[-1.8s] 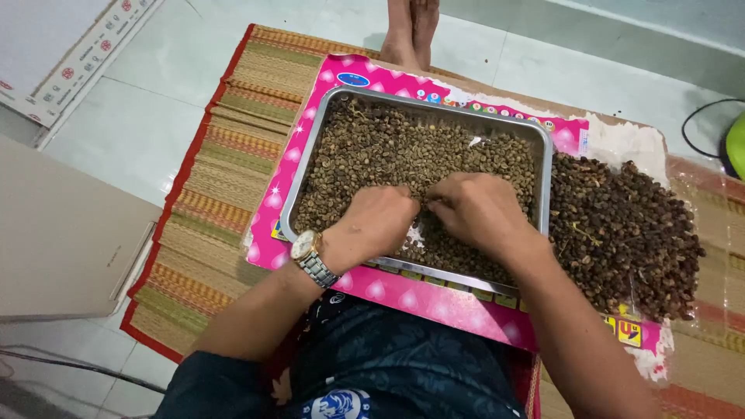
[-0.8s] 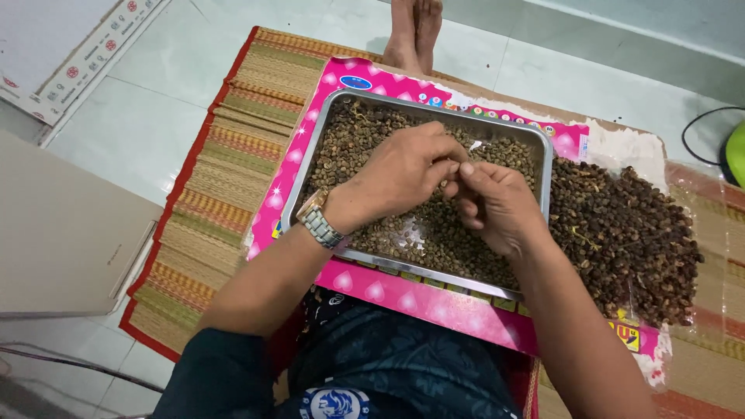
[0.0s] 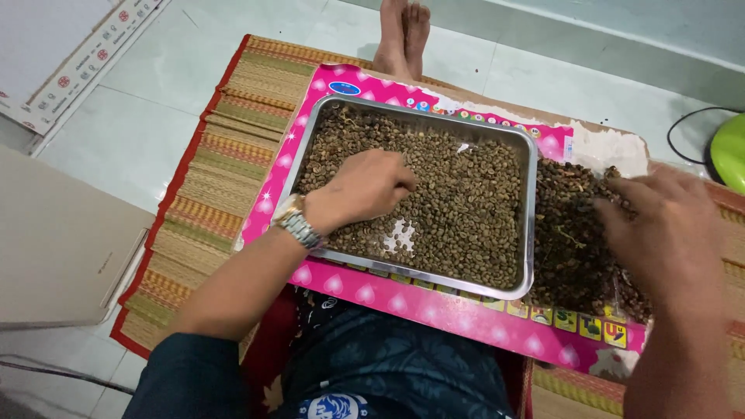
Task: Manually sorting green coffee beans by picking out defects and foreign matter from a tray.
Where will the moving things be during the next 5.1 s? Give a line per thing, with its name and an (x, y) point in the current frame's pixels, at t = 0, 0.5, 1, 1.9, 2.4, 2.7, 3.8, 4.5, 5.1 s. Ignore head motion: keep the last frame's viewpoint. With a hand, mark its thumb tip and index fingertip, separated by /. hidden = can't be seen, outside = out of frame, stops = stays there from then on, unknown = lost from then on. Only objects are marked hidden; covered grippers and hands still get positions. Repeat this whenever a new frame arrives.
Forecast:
left hand: (410, 191)/(404, 198) (426, 205)/(423, 197) (461, 170)/(468, 169) (370, 200)/(369, 192) (333, 183)/(339, 184) (336, 184)/(342, 183) (360, 197)/(362, 197) (355, 192)/(356, 191) (336, 185)/(338, 183)
right hand: (594, 204)/(610, 182) (509, 204)/(517, 178) (475, 172)/(462, 178) (612, 207)/(625, 191) (369, 245)/(357, 239) (423, 224)/(418, 229) (401, 230)/(410, 228) (405, 188)/(404, 181) (392, 215)/(392, 212)

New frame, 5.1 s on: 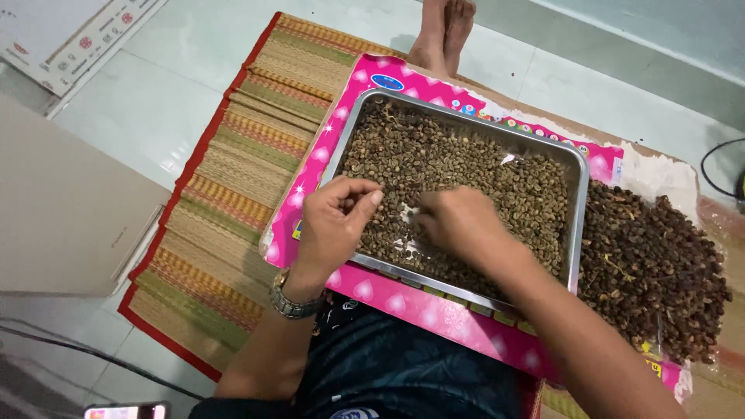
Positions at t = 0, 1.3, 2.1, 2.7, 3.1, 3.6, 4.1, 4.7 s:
left hand: (379, 194)/(381, 191) (389, 204)/(389, 199) (397, 216)/(397, 209) (402, 212)/(407, 208) (410, 190)/(404, 200) (418, 184)/(416, 196) (415, 194)/(408, 207) (440, 181)/(440, 187)
right hand: (423, 225)/(424, 222) (445, 218)/(445, 222) (428, 198)/(422, 191) (481, 186)/(477, 180) (512, 159)/(503, 157) (475, 177)/(471, 172) (474, 177)/(470, 172) (487, 167)/(469, 182)

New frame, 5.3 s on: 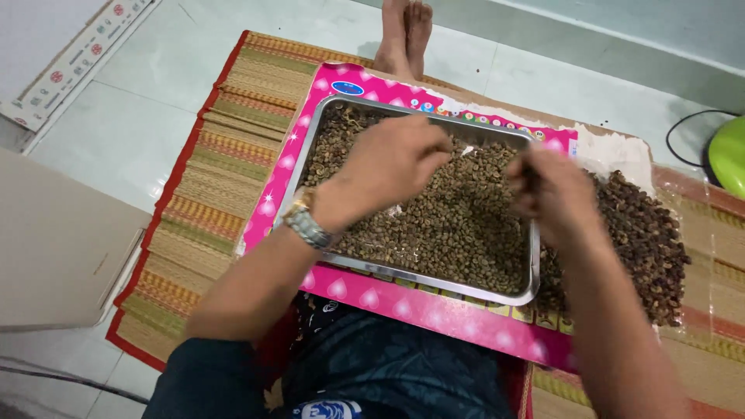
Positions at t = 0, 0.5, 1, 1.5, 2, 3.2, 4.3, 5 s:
left hand: (447, 152)/(446, 155) (383, 173)/(395, 184) (394, 186)/(394, 183) (389, 188)/(392, 189) (402, 198)/(404, 202) (459, 175)/(447, 183) (404, 187)/(412, 193) (413, 190)/(419, 186)
right hand: (531, 141)/(512, 168) (587, 169)/(585, 162) (447, 193)/(441, 181) (454, 200)/(445, 190) (440, 216)/(432, 211) (467, 171)/(453, 191) (522, 190)/(528, 164) (468, 200)/(463, 186)

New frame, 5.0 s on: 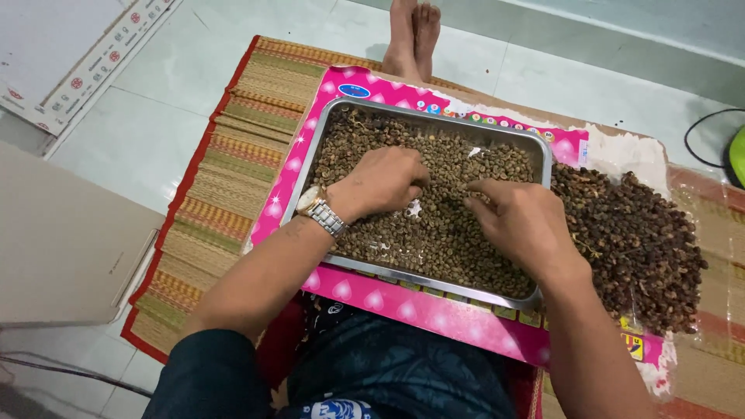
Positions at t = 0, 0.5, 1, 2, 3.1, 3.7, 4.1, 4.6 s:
left hand: (417, 191)/(423, 188) (416, 177)/(413, 179) (426, 211)/(436, 211) (485, 177)/(482, 194) (425, 228)/(423, 225) (407, 186)/(410, 191) (413, 226)/(428, 225) (417, 222)/(420, 223)
right hand: (472, 201)/(468, 187) (470, 198)/(466, 182) (462, 201)/(458, 188) (497, 165)/(458, 207) (514, 158)/(481, 189) (513, 158)/(482, 187) (504, 162)/(472, 191) (504, 162)/(470, 190)

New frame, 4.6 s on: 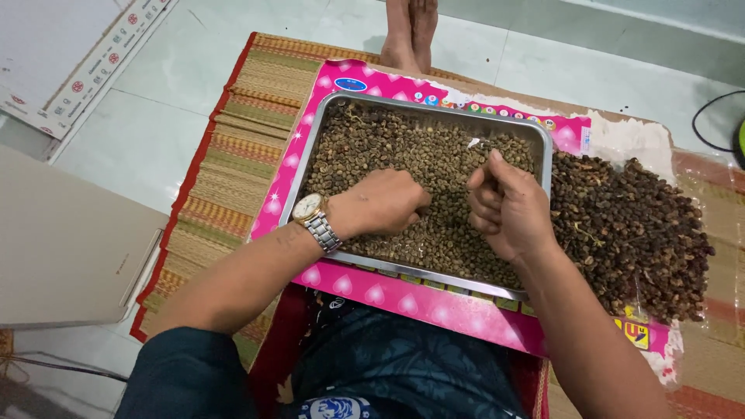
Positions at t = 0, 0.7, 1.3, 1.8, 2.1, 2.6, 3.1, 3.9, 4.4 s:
left hand: (413, 217)/(417, 218) (442, 173)/(445, 176) (462, 172)/(467, 174) (417, 205)/(424, 199) (418, 200)/(425, 199) (416, 198)/(419, 203) (401, 211)/(408, 209) (396, 211)/(395, 219) (406, 208)/(407, 217)
right hand: (498, 153)/(464, 183) (489, 155)/(457, 182) (505, 151)/(483, 168) (515, 148)/(492, 169) (515, 149)/(491, 168) (515, 148)/(488, 170) (513, 148)/(484, 172) (511, 150)/(482, 173) (506, 151)/(476, 174)

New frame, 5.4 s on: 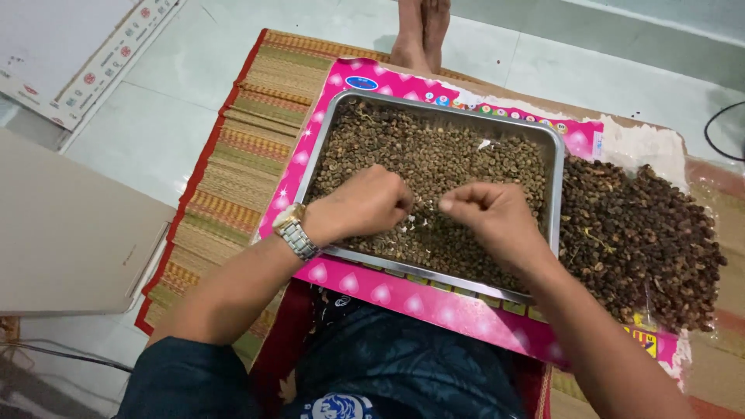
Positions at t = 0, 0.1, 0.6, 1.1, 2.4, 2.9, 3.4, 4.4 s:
left hand: (401, 216)/(403, 218) (401, 219)/(403, 219) (393, 203)/(383, 215) (408, 180)/(407, 192) (384, 204)/(378, 210) (394, 199)/(403, 204) (391, 193)/(401, 196) (389, 192)/(397, 190)
right hand: (436, 201)/(437, 198) (431, 226)/(424, 213) (429, 214)/(416, 209) (441, 175)/(431, 196) (490, 145)/(473, 174) stops

